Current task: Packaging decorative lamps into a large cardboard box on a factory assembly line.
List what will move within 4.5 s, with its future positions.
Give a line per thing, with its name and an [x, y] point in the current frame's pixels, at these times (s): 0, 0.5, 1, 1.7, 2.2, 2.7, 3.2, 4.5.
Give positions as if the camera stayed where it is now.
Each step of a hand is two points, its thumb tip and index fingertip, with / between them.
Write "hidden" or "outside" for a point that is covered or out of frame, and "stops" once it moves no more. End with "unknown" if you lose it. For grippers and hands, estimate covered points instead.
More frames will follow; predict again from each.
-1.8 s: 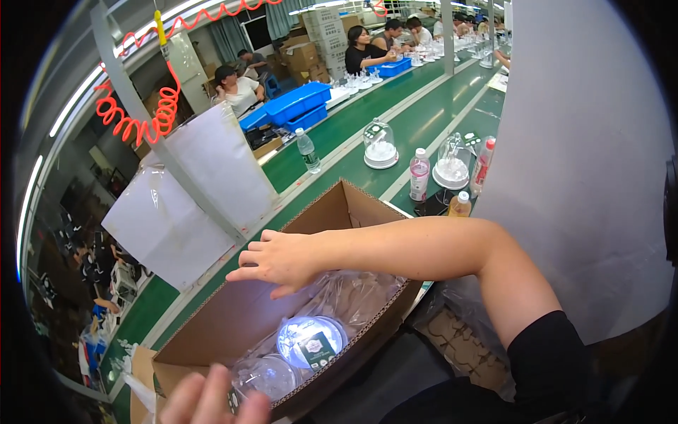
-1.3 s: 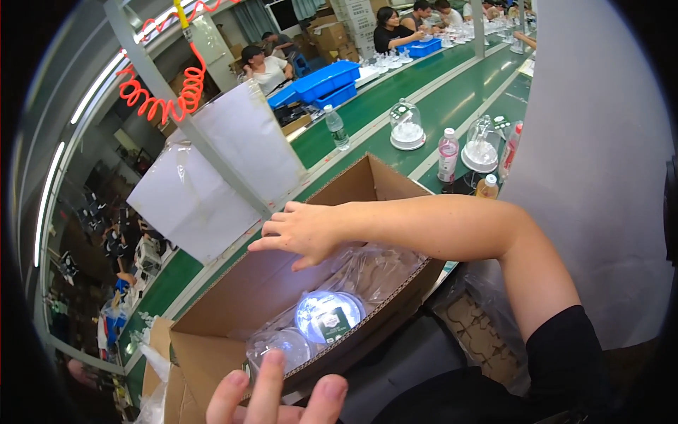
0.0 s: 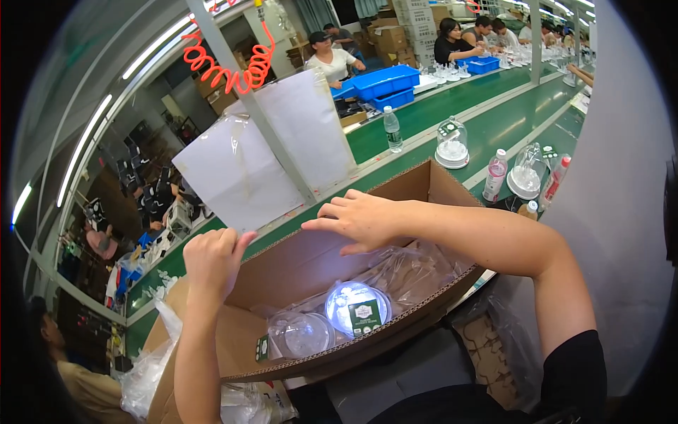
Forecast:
left hand: [249, 233]/[226, 251] [247, 236]/[241, 257] [251, 238]/[245, 258] [247, 241]/[244, 259] [248, 240]/[244, 260] [248, 241]/[246, 261] [249, 248]/[252, 270] [255, 245]/[258, 265]
right hand: [347, 252]/[306, 225] [349, 249]/[308, 223] [350, 248]/[310, 224] [343, 255]/[308, 227] [343, 255]/[307, 228] [342, 253]/[307, 227] [380, 155]/[361, 140] [444, 108]/[446, 104]

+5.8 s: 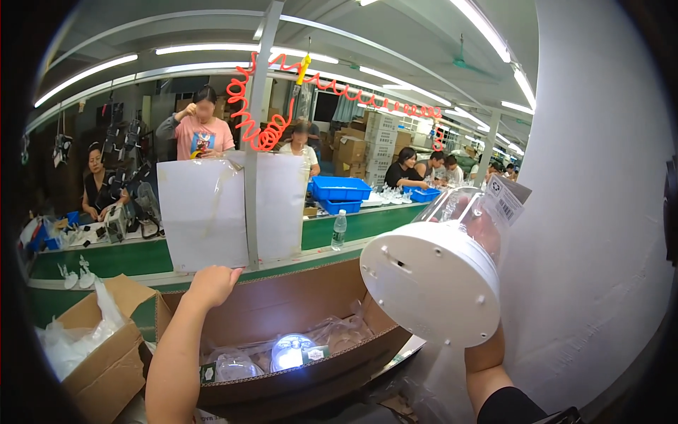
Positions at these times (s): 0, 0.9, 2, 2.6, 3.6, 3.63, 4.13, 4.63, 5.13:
clear dome lamp with white base and green tag: [447, 260] [325, 279] [351, 312] [343, 325] [347, 331] [347, 331] [346, 333] [342, 327] [336, 314]
left hand: [239, 269]/[226, 285] [290, 341]/[274, 253] [282, 316]/[293, 282] [272, 318]/[274, 299] [270, 319]/[273, 299] [270, 319]/[273, 299] [271, 319]/[273, 300] [269, 319]/[272, 300] [152, 325]/[152, 296]
right hand: [486, 210]/[470, 203] [331, 214]/[337, 216] [356, 283]/[357, 274] [349, 307]/[350, 295] [359, 329]/[355, 315] [359, 330]/[354, 316] [365, 340]/[355, 323] [367, 343]/[362, 348] [397, 276]/[388, 264]

